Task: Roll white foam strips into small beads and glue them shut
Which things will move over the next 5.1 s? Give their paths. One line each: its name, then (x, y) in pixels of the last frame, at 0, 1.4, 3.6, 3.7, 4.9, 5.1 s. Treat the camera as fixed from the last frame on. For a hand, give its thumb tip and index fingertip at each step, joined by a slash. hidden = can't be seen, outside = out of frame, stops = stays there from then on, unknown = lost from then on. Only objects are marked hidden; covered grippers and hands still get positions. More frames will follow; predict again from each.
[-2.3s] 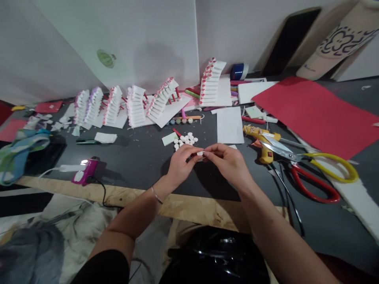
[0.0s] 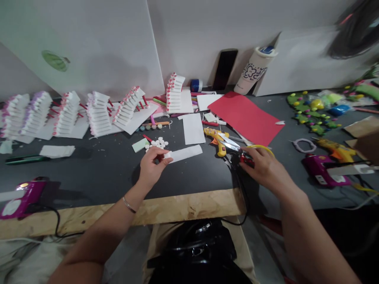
small rolled white foam bead: (167, 156) (172, 162) (244, 159) (214, 157) (168, 155) (168, 154)
yellow hot glue gun: (218, 140) (230, 134) hidden (318, 164) (199, 166) (200, 167)
red and yellow handled scissors: (242, 152) (204, 160) stops
white foam sheet: (194, 129) (201, 127) (223, 139) stops
left hand: (173, 158)/(169, 156) (179, 167)/(174, 161) (245, 164)/(239, 162) (223, 161)/(215, 159) (172, 157)/(170, 156) (172, 157)/(170, 156)
right hand: (241, 162)/(240, 151) (223, 143)/(225, 141) unknown

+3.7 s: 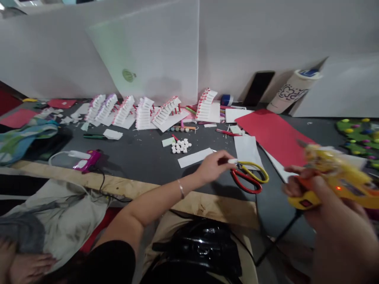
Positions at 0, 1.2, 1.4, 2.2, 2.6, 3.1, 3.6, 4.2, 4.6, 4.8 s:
small rolled white foam bead: (233, 161) (191, 149) stops
yellow hot glue gun: (335, 174) (219, 167) (220, 168) (234, 159) (272, 154) (228, 167) (225, 167) (223, 168) (227, 166) (228, 167)
left hand: (241, 166)/(234, 163) (195, 151)/(193, 151) (195, 151)/(192, 151) (195, 151)/(192, 152) (198, 156)/(193, 155) (192, 150)/(191, 155) (194, 152)/(192, 155) stops
right hand: (306, 176)/(304, 180) (206, 173)/(212, 176) (207, 173)/(211, 176) (219, 161)/(217, 164) (266, 150)/(262, 156) (212, 174)/(215, 169) (210, 172)/(214, 169) (208, 173)/(215, 172) (211, 170)/(218, 169) (211, 172)/(218, 170)

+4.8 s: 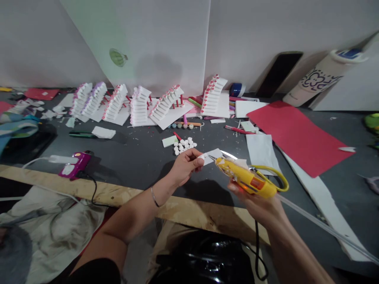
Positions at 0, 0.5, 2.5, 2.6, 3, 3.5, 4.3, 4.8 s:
small rolled white foam bead: (203, 157) (202, 158) (200, 160) (200, 159) (201, 162) stops
yellow hot glue gun: (247, 178) (241, 178) (324, 171) (323, 172) (316, 175) (298, 171) stops
left hand: (207, 161)/(199, 161) (207, 161)/(199, 162) (212, 167)/(198, 160) (211, 166)/(198, 160) (211, 168)/(201, 163) (214, 172)/(202, 165) (216, 175)/(204, 167) (215, 172)/(202, 165)
right hand: (226, 184)/(233, 180) (221, 184)/(228, 184) (332, 161)/(307, 169) (328, 162)/(305, 169) (315, 175)/(303, 184) (308, 188)/(303, 186) (220, 169)/(209, 166) (222, 169)/(207, 165)

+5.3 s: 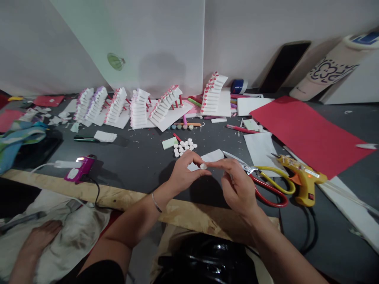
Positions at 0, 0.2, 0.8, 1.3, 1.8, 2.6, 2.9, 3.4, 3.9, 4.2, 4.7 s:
small rolled white foam bead: (203, 166) (202, 164) (201, 162) (203, 165) (204, 163) (209, 168) (208, 168) (206, 163) (173, 151) (173, 152) (172, 149)
left hand: (213, 175)/(202, 167) (211, 171)/(200, 166) (209, 170)/(199, 163) (212, 173)/(204, 165) (209, 171)/(208, 160) (214, 177)/(216, 164) (213, 172)/(216, 164) (208, 167)/(212, 159) (173, 153)/(172, 151) (168, 155)/(173, 150) (168, 152)/(170, 149)
right hand: (225, 176)/(209, 166) (225, 175)/(214, 166) (214, 172)/(210, 170) (220, 161)/(217, 164) (217, 163)/(219, 167) (211, 168)/(213, 171) (210, 169)/(214, 170) (214, 166)/(215, 166) (222, 159)/(221, 167) (224, 157)/(226, 172) (221, 159)/(223, 174)

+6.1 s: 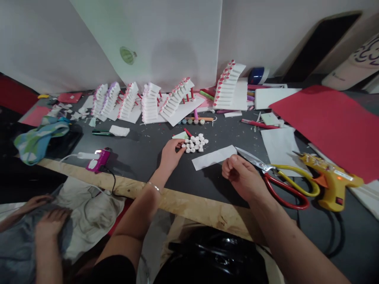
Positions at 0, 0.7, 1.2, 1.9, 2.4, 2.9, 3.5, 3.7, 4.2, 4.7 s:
red and yellow handled scissors: (266, 167) (266, 167) (266, 164) (268, 164) (261, 161) (265, 155) (276, 156) (280, 160) (373, 162) (373, 160)
short white foam strip: (214, 157) (217, 161) (217, 172) (192, 179) (192, 179) (192, 179) (192, 179) (192, 179) (192, 179) (193, 171)
left hand: (183, 149)/(184, 142) (202, 169)/(201, 164) (197, 176)/(199, 177) (179, 175)/(181, 174) (230, 161)/(231, 160) (245, 144)/(242, 150) (255, 158)/(250, 171) (258, 157)/(248, 174) (218, 203)/(203, 212) (177, 175)/(180, 171)
right hand: (230, 157)/(232, 170) (244, 156)/(244, 157) (265, 194)/(268, 173) (287, 197)/(284, 199) (278, 184)/(279, 176) (282, 182)/(283, 176) (298, 191)/(299, 185) (304, 195)/(306, 188) outside outside

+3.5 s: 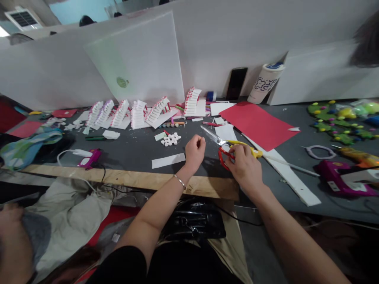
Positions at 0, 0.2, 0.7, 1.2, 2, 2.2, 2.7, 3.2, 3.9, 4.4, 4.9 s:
red and yellow handled scissors: (221, 142) (224, 144) (268, 139) (273, 140) (269, 138) stops
short white foam strip: (168, 160) (168, 160) (168, 160) (171, 160) (169, 130) (170, 148) (192, 156) (194, 164) (193, 167) (188, 164) (193, 165)
left hand: (203, 139)/(200, 147) (204, 138)/(200, 149) (182, 169)/(174, 178) (158, 163)/(161, 161) (159, 137)/(161, 138) (164, 148)/(166, 152) (182, 153)/(185, 155) (180, 165)/(180, 167) (178, 162)/(175, 165) (174, 160)/(175, 159) (173, 163)/(177, 169)
right hand: (229, 157)/(229, 154) (232, 158)/(233, 155) (272, 153)/(276, 148) (276, 144)/(279, 145) (175, 176)/(171, 163) (205, 148)/(207, 140) (201, 156)/(198, 157) (209, 166)/(209, 168) (216, 162)/(213, 161) (202, 162)/(204, 167) (207, 160)/(211, 161)

